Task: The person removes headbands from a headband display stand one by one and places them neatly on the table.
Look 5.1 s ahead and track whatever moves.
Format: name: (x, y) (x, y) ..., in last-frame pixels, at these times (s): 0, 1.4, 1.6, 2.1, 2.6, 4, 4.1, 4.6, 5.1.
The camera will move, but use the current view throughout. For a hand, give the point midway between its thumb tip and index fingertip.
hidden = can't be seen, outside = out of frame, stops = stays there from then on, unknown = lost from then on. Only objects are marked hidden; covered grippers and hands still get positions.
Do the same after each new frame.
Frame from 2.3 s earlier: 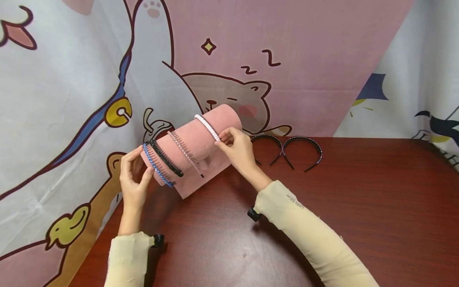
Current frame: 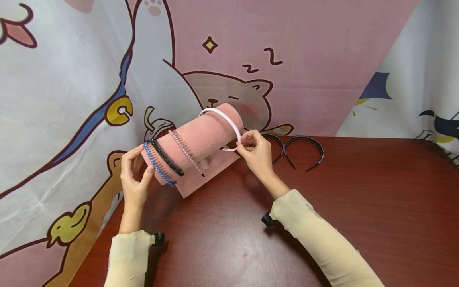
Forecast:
pale pink wide headband: (224, 116) (244, 94) (256, 95) (261, 109) (267, 116) (294, 134) (297, 135) (309, 138) (315, 138)
right hand: (245, 142) (268, 133) (276, 129) (286, 132) (293, 135) (321, 146) (324, 146) (336, 149) (343, 149)

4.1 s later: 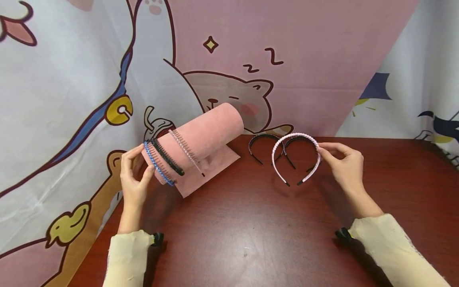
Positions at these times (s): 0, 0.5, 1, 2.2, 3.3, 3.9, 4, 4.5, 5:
pale pink wide headband: (298, 135) (309, 138) (315, 138) (340, 133) (351, 136) (349, 139) stops
right hand: (324, 146) (337, 149) (344, 149) (369, 146) (380, 151) (377, 152) stops

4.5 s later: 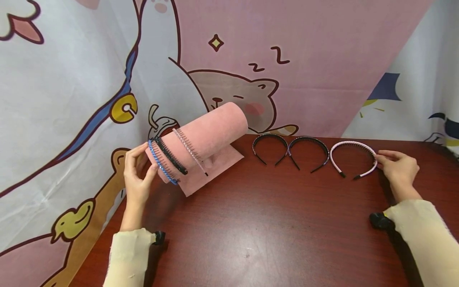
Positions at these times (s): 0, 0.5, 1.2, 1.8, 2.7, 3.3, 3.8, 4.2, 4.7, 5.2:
right hand: (382, 154) (383, 154) (388, 153) (388, 151) (379, 148) (371, 150) (362, 151) (353, 151) (343, 153) (333, 154)

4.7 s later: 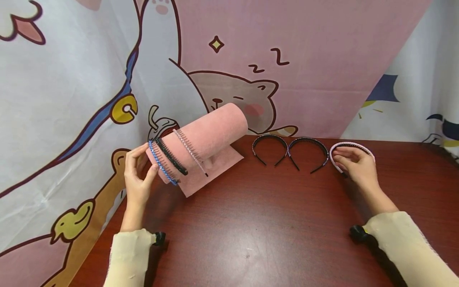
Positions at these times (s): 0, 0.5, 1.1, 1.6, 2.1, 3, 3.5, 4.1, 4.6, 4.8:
right hand: (342, 154) (332, 155) (320, 157) (305, 155) (289, 150) (243, 145) (214, 147) (192, 151) stops

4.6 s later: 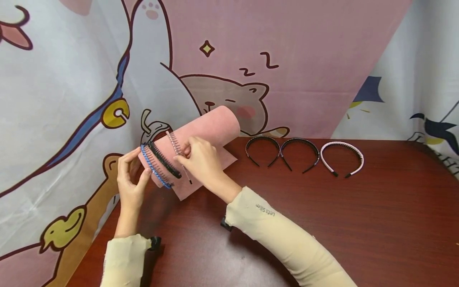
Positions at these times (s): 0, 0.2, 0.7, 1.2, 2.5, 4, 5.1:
thin pink beaded toothed headband: (176, 147) (175, 146) (173, 144) (176, 143) (193, 139) (220, 120) (226, 118)
right hand: (183, 155) (185, 154) (189, 157) (196, 160) (221, 157) (247, 147) (256, 146)

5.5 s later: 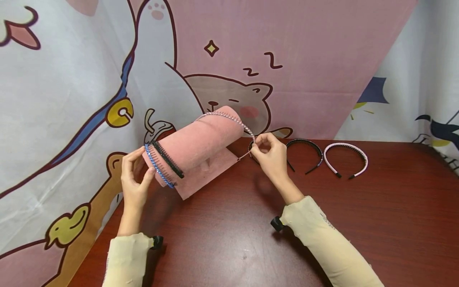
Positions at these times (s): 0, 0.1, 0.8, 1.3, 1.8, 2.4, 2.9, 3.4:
thin pink beaded toothed headband: (230, 117) (230, 117) (224, 104) (241, 92) (260, 100) (276, 112) (296, 121) (324, 131)
right hand: (261, 144) (261, 144) (251, 132) (266, 128) (283, 134) (303, 142) (324, 147) (352, 154)

